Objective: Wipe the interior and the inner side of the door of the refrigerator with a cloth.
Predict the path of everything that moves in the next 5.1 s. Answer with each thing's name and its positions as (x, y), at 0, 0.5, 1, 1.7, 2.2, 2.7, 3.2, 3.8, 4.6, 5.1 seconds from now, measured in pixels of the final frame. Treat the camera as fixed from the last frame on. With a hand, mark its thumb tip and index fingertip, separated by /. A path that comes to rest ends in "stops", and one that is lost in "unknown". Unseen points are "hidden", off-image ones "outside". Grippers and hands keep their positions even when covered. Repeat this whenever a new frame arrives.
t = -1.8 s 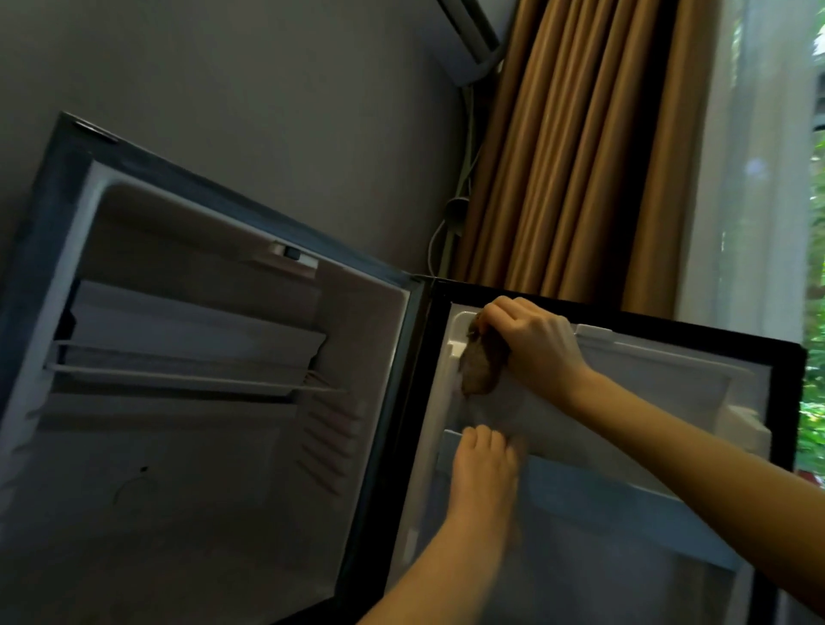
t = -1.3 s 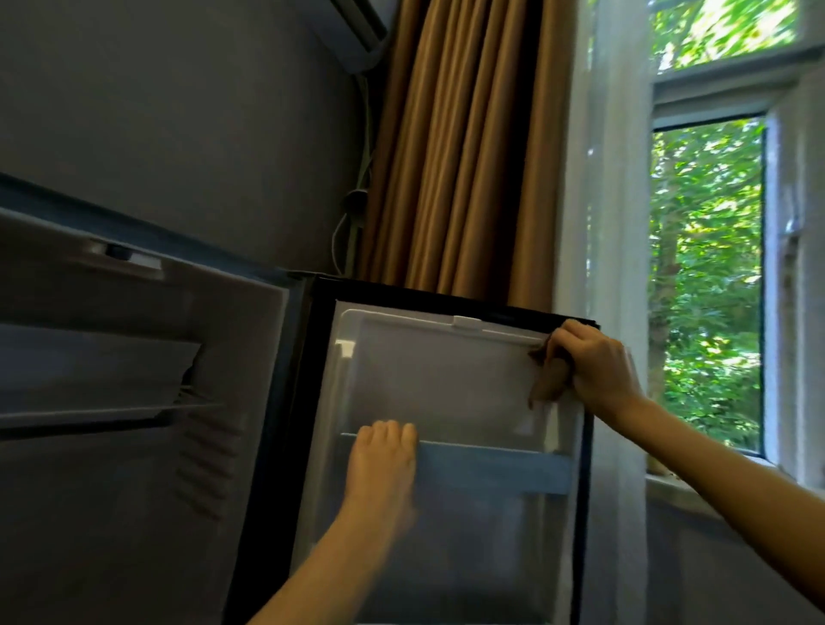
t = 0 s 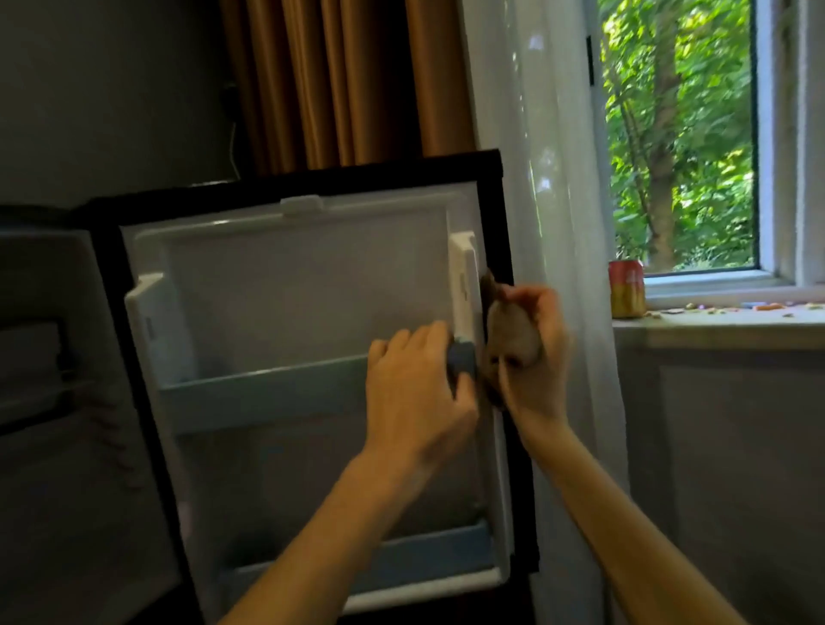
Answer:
brown cloth: (508, 332) (529, 535) outside (531, 369) outside outside outside outside (428, 184) outside
mini fridge door with blue shelves: (322, 393) (311, 394) (306, 414) (310, 405) (317, 405) (320, 405) (320, 411) (315, 408) (312, 406) (315, 401)
left hand: (457, 368)/(447, 362) (447, 379)/(441, 374) (402, 433)/(397, 401) (397, 435)/(392, 399) (407, 421)/(403, 382) (404, 434)/(391, 376) (399, 436)/(389, 383) (390, 430)/(387, 391) (392, 410)/(404, 382) (378, 409)/(412, 376)
right hand: (488, 311)/(503, 299) (510, 484)/(509, 486) outside (551, 315)/(550, 329) outside outside outside outside/(501, 624) (415, 217)/(444, 150) outside/(515, 575)

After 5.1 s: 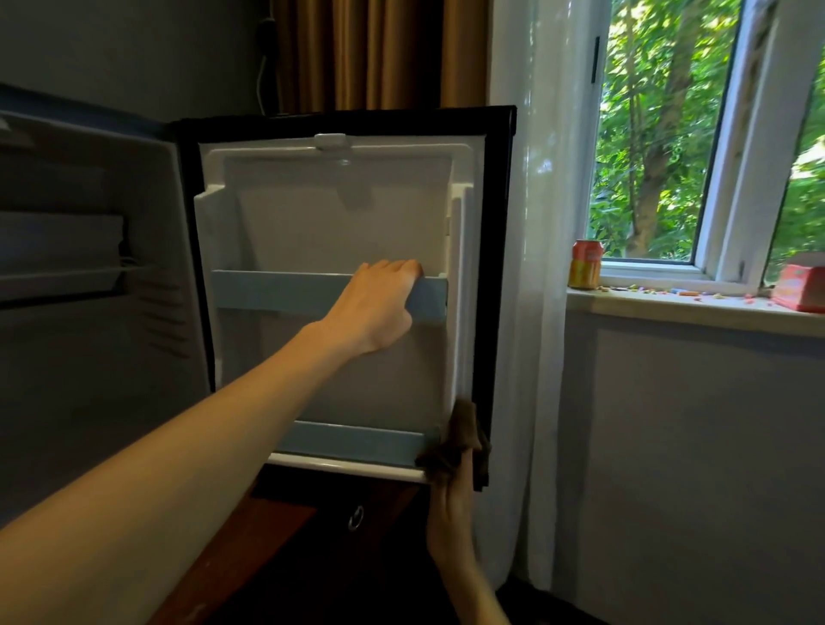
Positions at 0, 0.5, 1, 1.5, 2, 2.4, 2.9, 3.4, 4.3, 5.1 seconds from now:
brown cloth: (458, 442) (456, 171) (462, 385) (438, 389) (201, 320) (268, 207) (292, 325) (284, 236) (263, 358) (240, 427)
mini fridge door with blue shelves: (342, 299) (340, 297) (341, 293) (352, 289) (352, 289) (338, 288) (333, 291) (339, 283) (369, 279) (385, 292)
left hand: (394, 299)/(418, 283) (411, 303)/(422, 282) (422, 294)/(433, 273) (326, 383)/(333, 339) (186, 298)/(171, 279) (261, 209)/(232, 158) (283, 329)/(273, 293) (272, 238)/(249, 203) (257, 361)/(228, 333) (241, 438)/(217, 444)
right hand: (436, 448)/(465, 406) (448, 191)/(469, 157) (453, 397)/(459, 370) (429, 396)/(426, 385) (309, 244)/(308, 254) (322, 240)/(327, 269) (322, 240)/(323, 272) (320, 242)/(319, 272) (316, 243)/(317, 278) (336, 396)/(347, 400)

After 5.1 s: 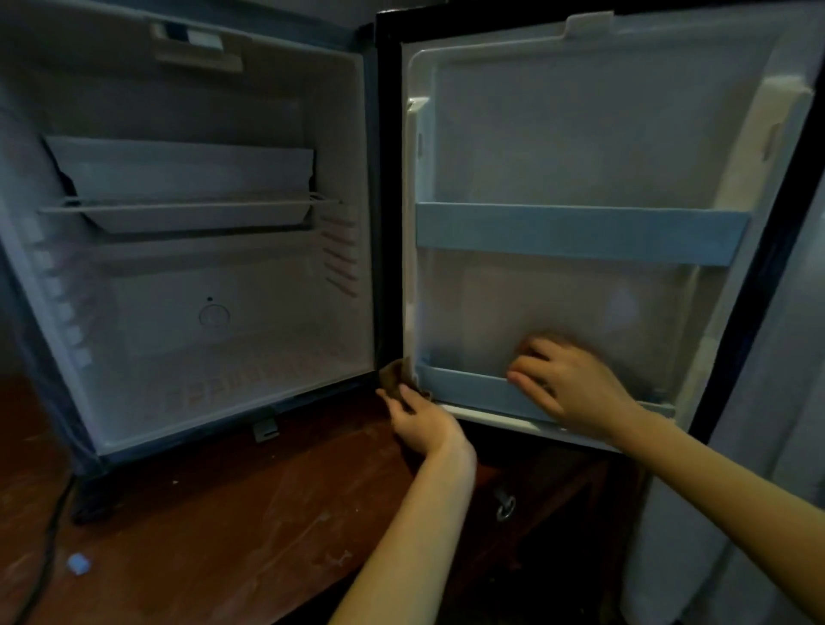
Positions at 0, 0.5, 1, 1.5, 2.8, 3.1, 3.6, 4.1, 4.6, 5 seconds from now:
brown cloth: (397, 378) (422, 402) (414, 356) (424, 274) (407, 289) (407, 349) (372, 320) (409, 347) (416, 109) (397, 227)
mini fridge door with blue shelves: (586, 245) (579, 241) (588, 245) (583, 247) (572, 268) (579, 264) (552, 227) (549, 228) (562, 229) (557, 234)
left hand: (398, 390)/(375, 389) (453, 409)/(422, 397) (415, 373)/(398, 342) (418, 270)/(382, 237) (373, 298)/(404, 292) (365, 292)/(406, 292) (358, 308)/(362, 299) (439, 368)/(426, 310) (444, 135)/(424, 59) (412, 244)/(400, 179)
right hand: (507, 370)/(517, 376) (502, 364)/(512, 382) (503, 365)/(508, 384) (497, 358)/(504, 381) (400, 317)/(418, 274) (427, 379)/(412, 327) (493, 318)/(479, 304) (469, 338)/(467, 354) (546, 201)/(525, 201) (507, 187)/(506, 223)

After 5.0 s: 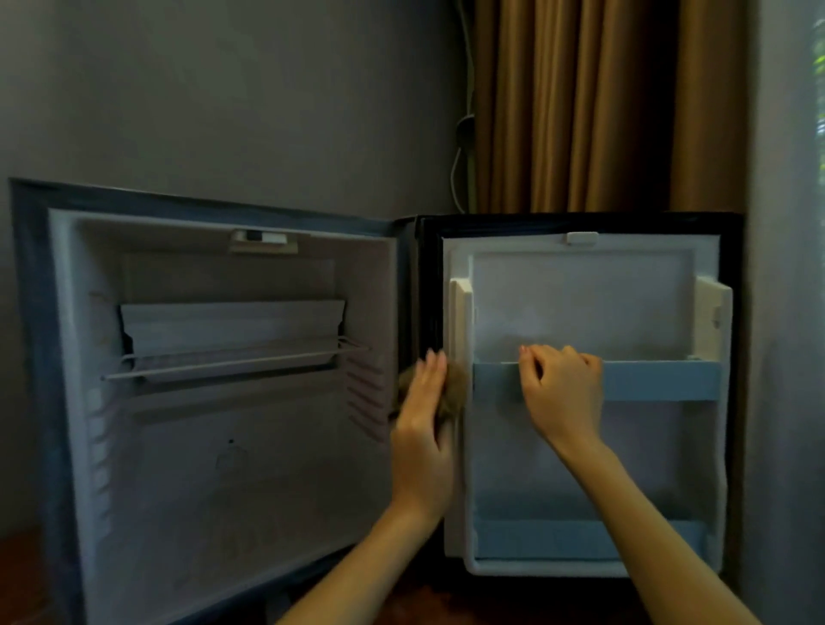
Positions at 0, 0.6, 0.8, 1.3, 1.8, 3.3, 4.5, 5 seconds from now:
brown cloth: (432, 389) (503, 342) (467, 351) (383, 352) (401, 233) (451, 312) (461, 425) (434, 356)
mini fridge door with blue shelves: (583, 393) (595, 395) (571, 390) (526, 379) (479, 381) (458, 373) (476, 369) (482, 372)
left hand: (445, 405)/(434, 348) (480, 379)/(489, 365) (448, 383)/(467, 364) (370, 333)/(375, 321) (388, 244)/(372, 199) (440, 326)/(458, 290) (458, 442)/(440, 395) (415, 371)/(412, 334)
right hand: (529, 348)/(531, 380) (533, 348)/(536, 381) (537, 343)/(538, 372) (485, 311)/(486, 342) (489, 309)/(471, 333) (472, 313)/(459, 313) (487, 311)/(480, 322) (488, 312)/(481, 329)

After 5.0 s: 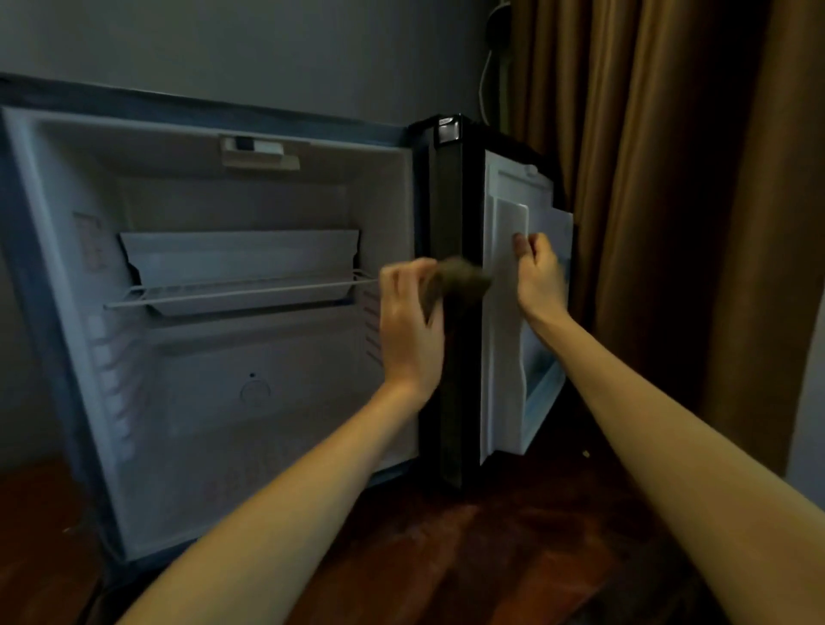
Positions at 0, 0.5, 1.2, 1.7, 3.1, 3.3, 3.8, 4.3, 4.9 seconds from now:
brown cloth: (454, 283) (484, 364) (431, 452) (463, 491) (480, 286) (490, 117) (476, 335) (489, 320) (442, 392)
mini fridge door with blue shelves: (509, 303) (513, 292) (517, 291) (521, 288) (517, 317) (521, 320) (527, 310) (531, 298) (532, 290)
left hand: (433, 300)/(429, 258) (461, 374)/(460, 366) (418, 450)/(412, 436) (468, 501)/(456, 476) (483, 292)/(483, 277) (480, 136)/(486, 119) (469, 353)/(474, 337) (473, 322)/(487, 300) (462, 523)/(473, 513)

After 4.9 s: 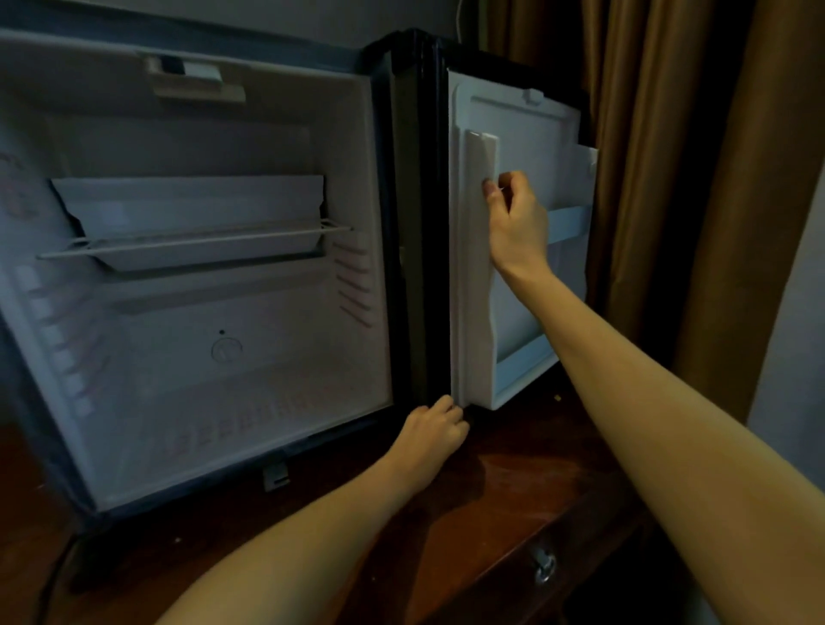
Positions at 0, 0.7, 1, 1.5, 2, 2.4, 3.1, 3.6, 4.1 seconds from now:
brown cloth: (408, 338) (356, 422) (270, 325) (215, 111) (356, 68) (332, 65) (331, 61) (269, 59) (129, 42)
mini fridge door with blue shelves: (509, 238) (519, 256) (499, 235) stops
left hand: (434, 465)/(444, 454) (365, 389)/(370, 371) (257, 280)/(259, 264) (1, 112)/outside outside outside outside outside outside
right hand: (491, 182)/(490, 193) (472, 212)/(495, 191) (271, 283)/(288, 254) (220, 77)/(220, 25) (364, 106)/(377, 49) (337, 125)/(351, 55) (339, 130)/(350, 46) (285, 122)/(264, 21) (133, 97)/(98, 11)

